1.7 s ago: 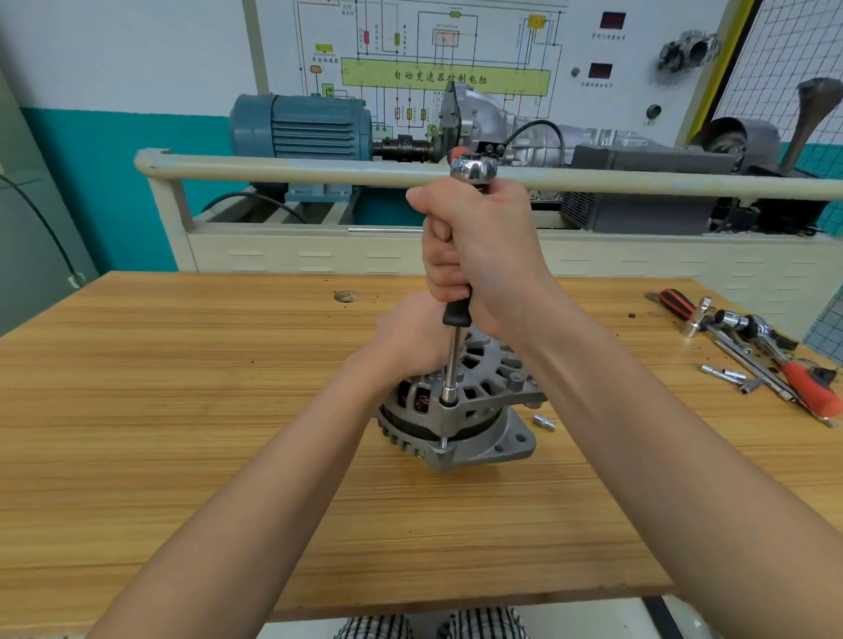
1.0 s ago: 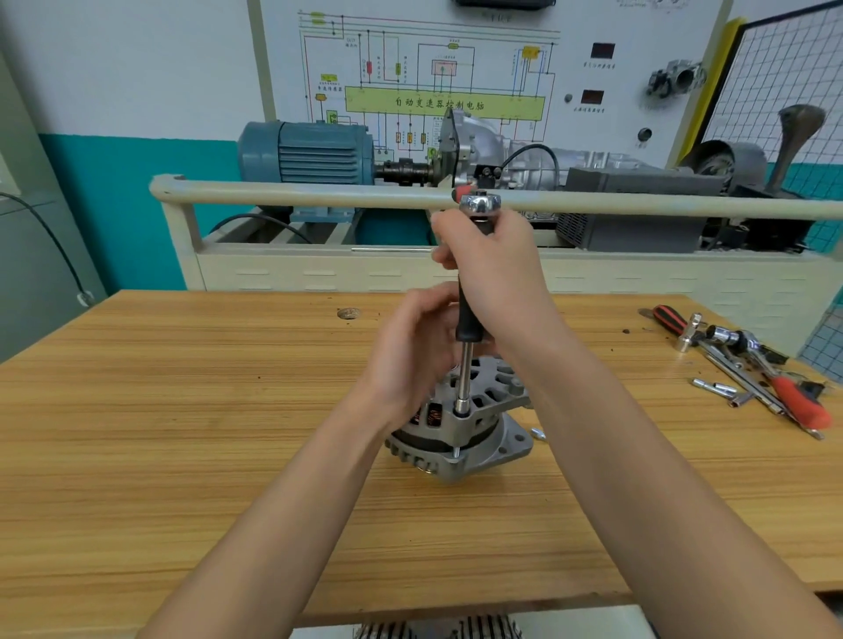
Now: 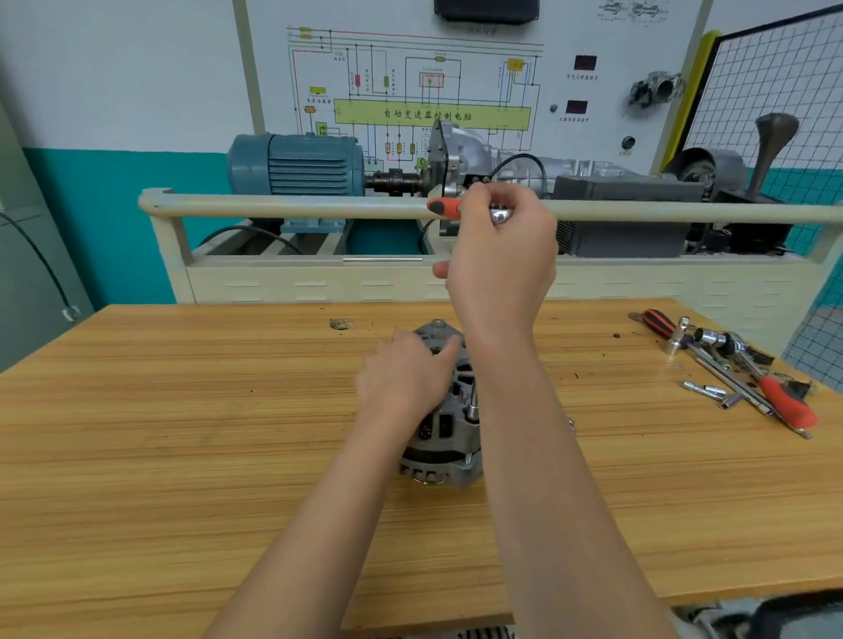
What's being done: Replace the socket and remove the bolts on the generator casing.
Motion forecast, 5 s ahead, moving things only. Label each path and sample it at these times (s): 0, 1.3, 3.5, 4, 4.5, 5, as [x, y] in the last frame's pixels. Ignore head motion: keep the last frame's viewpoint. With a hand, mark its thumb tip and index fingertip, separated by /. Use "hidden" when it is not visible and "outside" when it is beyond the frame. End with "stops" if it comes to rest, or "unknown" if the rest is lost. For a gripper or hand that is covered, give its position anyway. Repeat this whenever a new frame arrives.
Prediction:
red-handled ratchet with black socket extension: [487, 257] [448, 265] hidden hidden [455, 253] [459, 253]
gray metal generator (alternator): [445, 406] [451, 417] [441, 402] [446, 406] [448, 412] [463, 423]
left hand: [441, 349]/[408, 353] [446, 346]/[425, 365] unknown
right hand: [478, 177]/[462, 192] [396, 212]/[416, 258] unknown

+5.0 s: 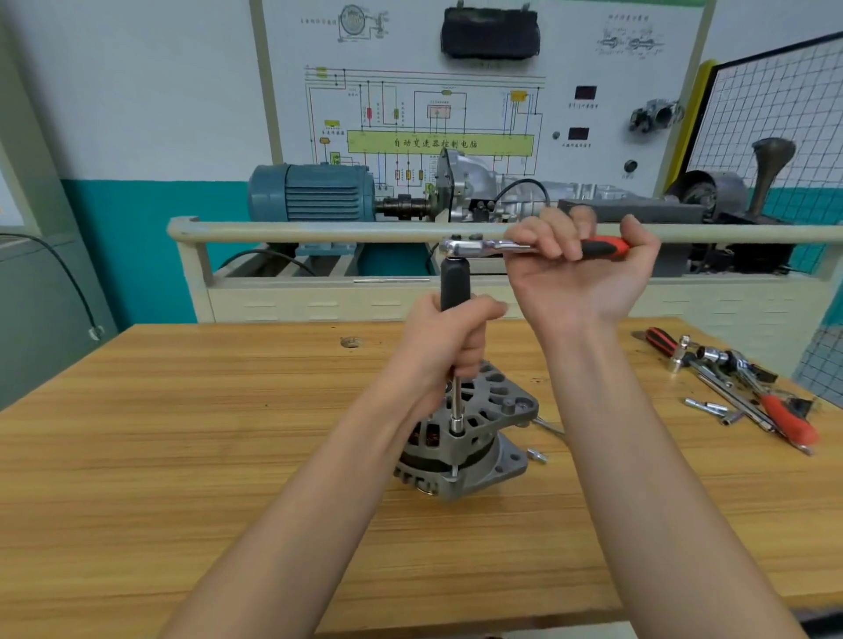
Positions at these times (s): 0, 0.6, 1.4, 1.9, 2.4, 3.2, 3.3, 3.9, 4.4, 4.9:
red-handled ratchet with black socket extension: [456, 277] [463, 281] [453, 277] [435, 277] [428, 283] [440, 274] [438, 274] [441, 271] [451, 274] [451, 271]
left hand: [506, 313]/[469, 321] [503, 316]/[469, 329] [450, 357]/[449, 383] [430, 263]/[472, 306] [470, 302]/[446, 304] [466, 278]/[464, 291] [474, 273]/[461, 294] [480, 294]/[446, 303] [487, 293]/[460, 299] [486, 296]/[457, 303]
right hand: [616, 216]/[584, 237] [641, 219]/[599, 287] [611, 210]/[591, 256] [584, 214]/[567, 253] [494, 253]/[509, 302] [448, 272]/[452, 324] [473, 252]/[485, 315] [566, 207]/[579, 249] [546, 222]/[577, 281] [575, 210]/[594, 259]

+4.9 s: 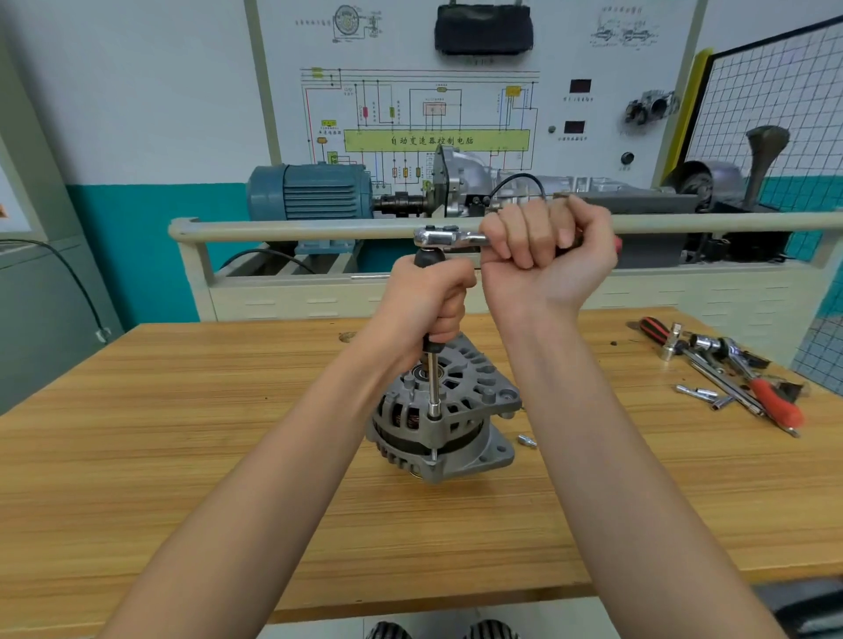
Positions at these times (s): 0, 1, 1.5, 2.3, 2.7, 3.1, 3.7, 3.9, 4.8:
red-handled ratchet with black socket extension: [431, 260] [414, 260] [411, 263] [407, 261] [405, 259] [411, 262] [403, 256] [405, 259] [397, 260]
left hand: [468, 285]/[437, 290] [455, 283]/[422, 291] [460, 290]/[429, 296] [450, 292]/[418, 295] [457, 282]/[408, 297] [439, 269]/[426, 285] [449, 283]/[409, 295] [440, 276]/[423, 289] [435, 276]/[418, 294]
right hand: [546, 199]/[562, 244] [520, 195]/[539, 246] [523, 186]/[539, 232] [511, 189]/[538, 249] [504, 194]/[518, 233] [458, 227]/[462, 280] [500, 197]/[514, 234] [483, 206]/[484, 261] [467, 198]/[475, 257]

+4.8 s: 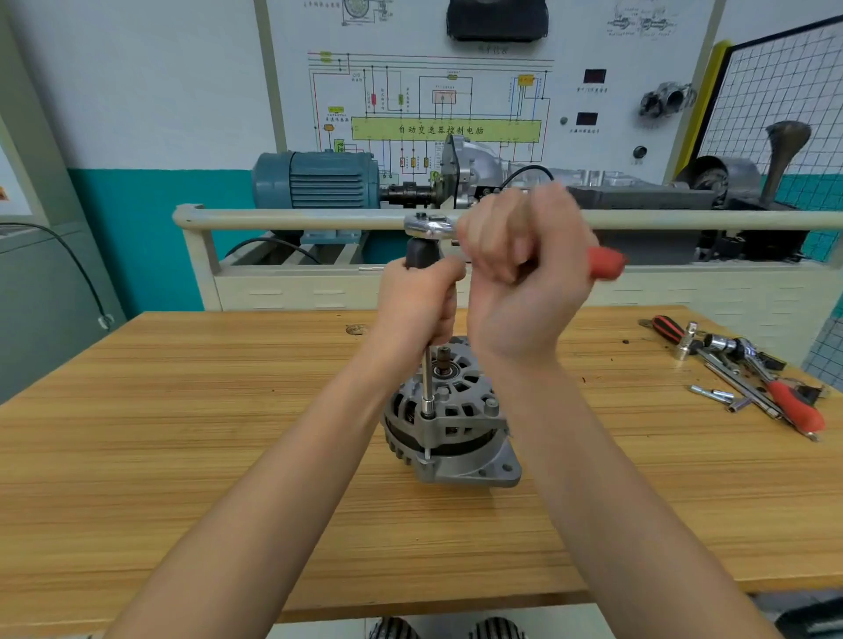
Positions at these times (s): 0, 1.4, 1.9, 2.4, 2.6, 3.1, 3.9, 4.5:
left hand: [456, 270]/[441, 289] [485, 273]/[452, 285] [462, 267]/[444, 279] [484, 277]/[446, 292] [462, 271]/[433, 284] [486, 280]/[452, 292] [476, 273]/[447, 278] [474, 275]/[455, 281]
right hand: [507, 186]/[515, 251] [558, 183]/[574, 231] [537, 200]/[536, 263] [529, 187]/[549, 225] [542, 179]/[557, 231] [553, 180]/[568, 228] [528, 182]/[558, 247] [562, 183]/[578, 233]

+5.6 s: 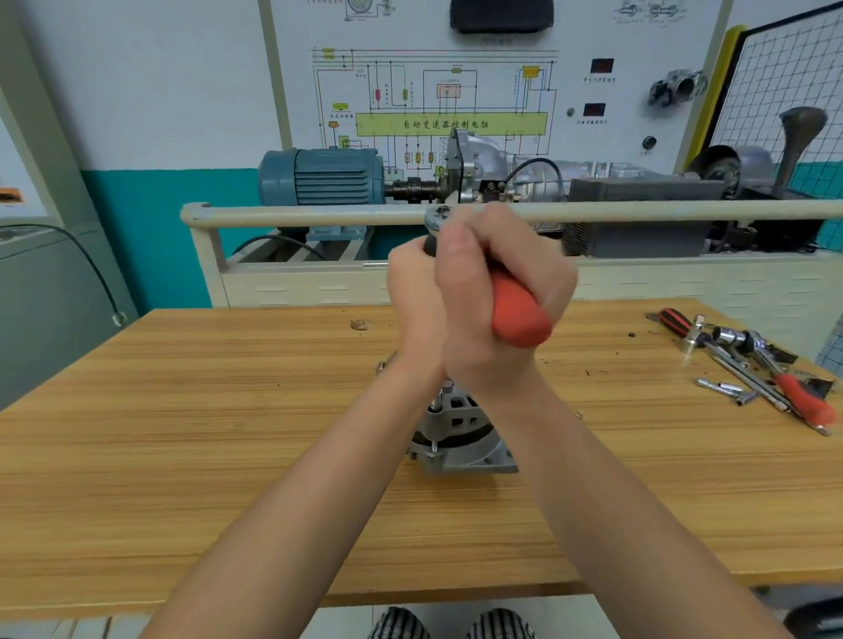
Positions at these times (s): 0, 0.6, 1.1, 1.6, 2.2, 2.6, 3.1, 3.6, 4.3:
left hand: [460, 242]/[469, 262] [481, 267]/[439, 273] [473, 249]/[446, 266] [481, 268]/[438, 274] [477, 261]/[447, 274] [471, 262]/[437, 265] [467, 264]/[440, 266] [465, 270]/[437, 275] [492, 262]/[449, 275]
right hand: [453, 207]/[439, 263] [538, 177]/[551, 214] [503, 206]/[521, 265] [549, 175]/[561, 214] [541, 156]/[568, 219] [545, 168]/[562, 218] [535, 161]/[559, 227] [550, 174]/[570, 225] [537, 178]/[552, 218]

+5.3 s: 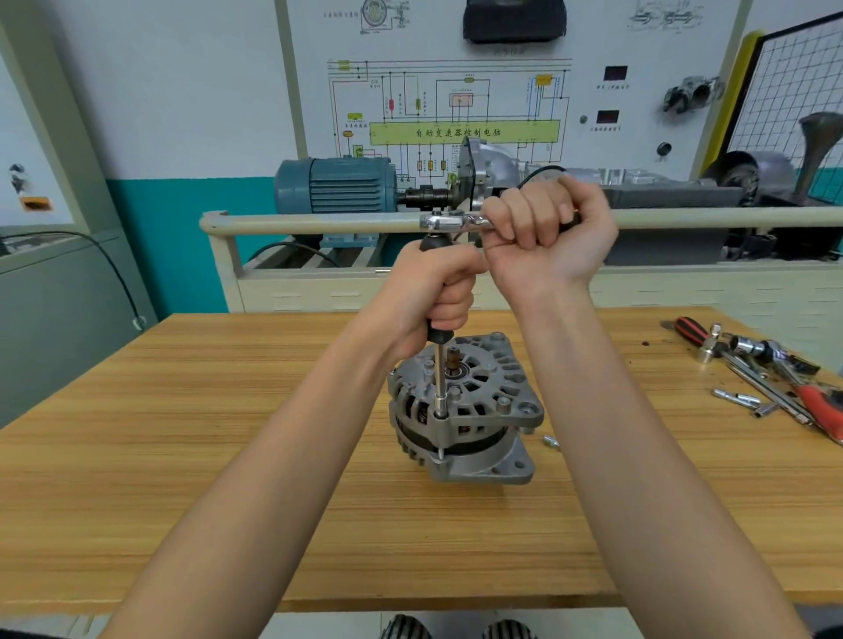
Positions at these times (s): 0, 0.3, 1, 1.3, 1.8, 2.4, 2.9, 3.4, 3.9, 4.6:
left hand: [483, 270]/[443, 276] [458, 255]/[462, 266] [482, 275]/[450, 283] [483, 251]/[474, 276] [503, 263]/[456, 284] [472, 265]/[445, 271] [476, 273]/[448, 277] [482, 276]/[454, 281] [477, 269]/[455, 276] [502, 273]/[453, 288]
right hand: [548, 181]/[563, 219] [485, 215]/[500, 267] [564, 186]/[576, 230] [496, 214]/[507, 267] [552, 186]/[567, 225] [535, 175]/[563, 241] [551, 180]/[567, 237] [554, 169]/[573, 227] [542, 178]/[556, 236] [562, 188]/[576, 226]

